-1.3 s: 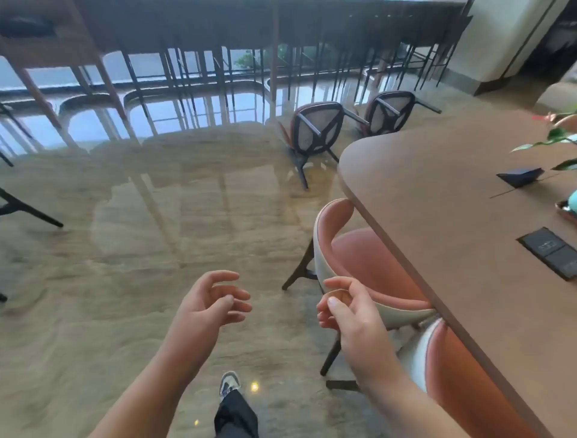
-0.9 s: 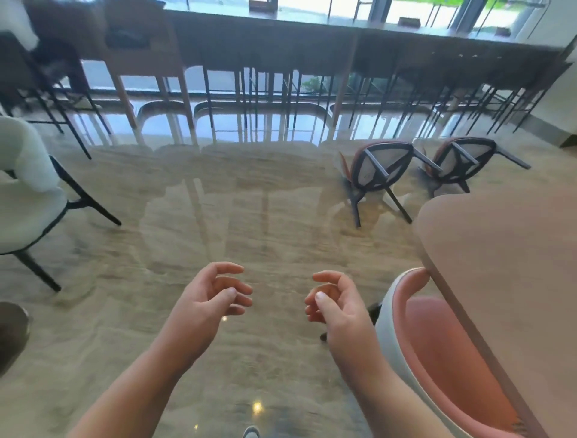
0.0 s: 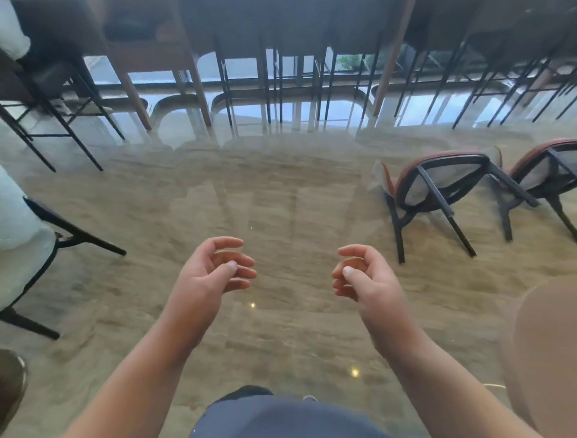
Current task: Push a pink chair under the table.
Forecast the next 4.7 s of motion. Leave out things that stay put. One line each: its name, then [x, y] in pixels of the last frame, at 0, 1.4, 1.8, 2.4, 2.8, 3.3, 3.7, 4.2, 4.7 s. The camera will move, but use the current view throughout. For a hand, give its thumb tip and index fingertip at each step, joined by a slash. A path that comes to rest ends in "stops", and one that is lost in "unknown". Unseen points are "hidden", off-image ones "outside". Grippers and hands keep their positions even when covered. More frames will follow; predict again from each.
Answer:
left hand: [229, 267]/[239, 247] [320, 50]/[326, 42] [324, 39]/[330, 33] [358, 17]/[364, 13] [419, 10]/[426, 7] [485, 24]/[492, 22] [513, 36]/[516, 35] [478, 67]/[479, 67] [423, 142]/[421, 144]
right hand: [347, 273]/[338, 257] [366, 57]/[363, 49] [365, 47]/[363, 41] [394, 29]/[394, 24] [443, 31]/[445, 26] [485, 42]/[490, 36] [481, 44]/[490, 38] [441, 67]/[448, 66] [395, 142]/[399, 143]

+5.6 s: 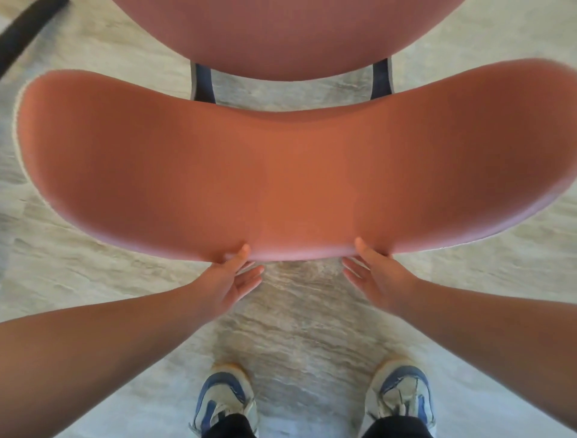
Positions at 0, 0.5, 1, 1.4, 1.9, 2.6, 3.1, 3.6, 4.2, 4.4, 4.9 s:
pink chair with black legs: [294, 149] [295, 141] [296, 120] outside outside outside outside outside outside outside outside
left hand: [251, 248]/[252, 248] [247, 238]/[247, 240] [225, 210]/[224, 221] [144, 1]/[153, 87] unknown
right hand: [352, 240]/[352, 240] [351, 235]/[357, 234] [373, 209]/[385, 211] [473, 4]/[488, 54] unknown

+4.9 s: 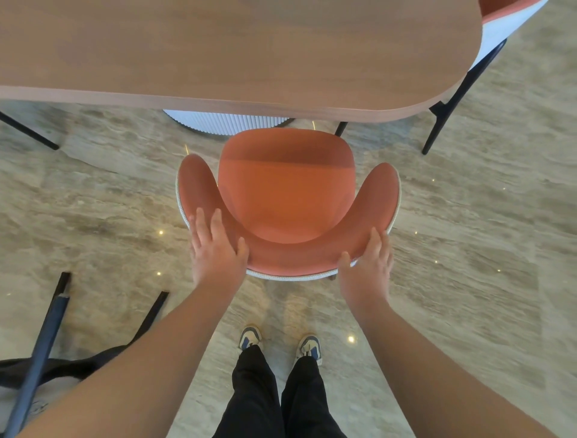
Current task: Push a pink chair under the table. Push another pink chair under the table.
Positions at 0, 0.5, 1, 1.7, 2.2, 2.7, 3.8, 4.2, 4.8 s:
pink chair with black legs: [288, 208] [286, 211] [324, 198] stops
pink chair with black legs: [41, 372] [41, 372] [41, 372] [41, 372] [41, 372] [41, 372] [41, 372] [41, 372] [76, 401]
left hand: [242, 238]/[220, 214] [263, 249]/[265, 250] [201, 309]/[216, 299] unknown
right hand: [346, 251]/[373, 230] [324, 258]/[325, 242] [349, 281]/[336, 266] outside unknown

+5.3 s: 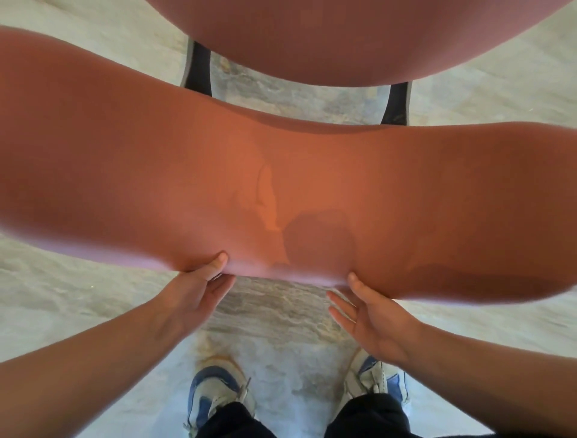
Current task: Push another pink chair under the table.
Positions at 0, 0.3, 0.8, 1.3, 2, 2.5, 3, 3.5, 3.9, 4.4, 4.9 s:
pink chair with black legs: [293, 154] [303, 133] outside hidden hidden hidden hidden hidden hidden hidden hidden
left hand: [228, 258]/[223, 251] [216, 249]/[212, 248] unknown
right hand: [344, 276]/[337, 270] [371, 273]/[365, 270] outside unknown

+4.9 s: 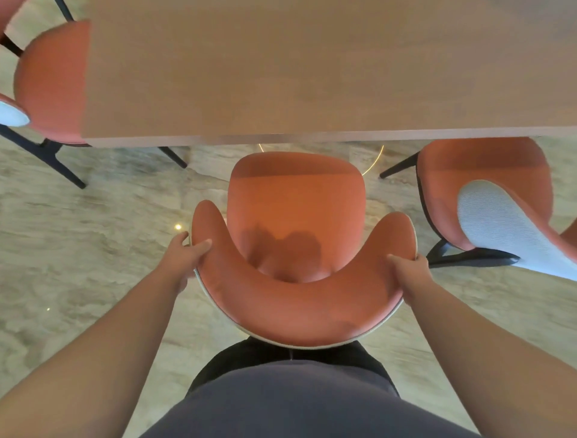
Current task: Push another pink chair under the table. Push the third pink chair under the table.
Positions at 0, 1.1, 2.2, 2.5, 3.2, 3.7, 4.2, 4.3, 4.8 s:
pink chair with black legs: [298, 251] [298, 262] [293, 226] [292, 224] [279, 193] stops
left hand: [211, 240]/[185, 233] [211, 224]/[204, 222] [209, 164]/[201, 166] [206, 163]/[202, 162] [237, 177]/[239, 167] [499, 241]/[521, 239] outside outside outside
right hand: [386, 254]/[407, 255] [395, 236]/[401, 231] [379, 162]/[386, 162] [384, 161]/[388, 161] [430, 211]/[432, 187] outside outside outside outside

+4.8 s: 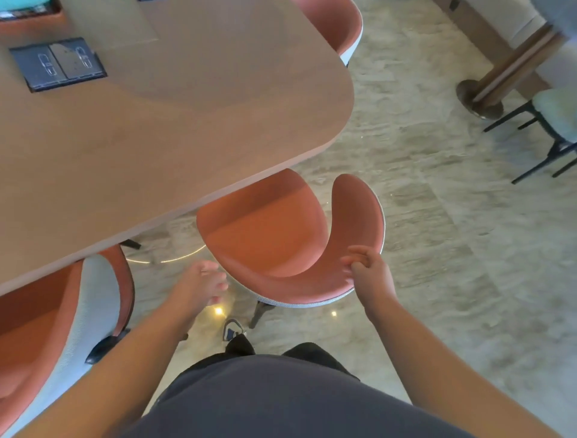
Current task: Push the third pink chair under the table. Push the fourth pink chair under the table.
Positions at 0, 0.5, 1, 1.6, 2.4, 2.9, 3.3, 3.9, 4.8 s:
pink chair with black legs: [288, 242] [288, 242] [294, 256] [299, 255] [280, 241] [273, 232] [274, 230] [281, 211] [281, 211]
left hand: [223, 276]/[219, 268] [230, 255]/[210, 252] [245, 256]/[222, 267] [237, 264]/[224, 271] [200, 248]/[190, 249] [190, 234]/[181, 238] [192, 230]/[180, 239] [223, 248]/[214, 247] unknown
right hand: [358, 269]/[346, 251] [366, 215]/[357, 202] [350, 198]/[363, 191] [353, 201]/[358, 195] [329, 183]/[332, 179] [320, 176]/[324, 172] [316, 175]/[326, 172] [325, 194]/[310, 186] outside

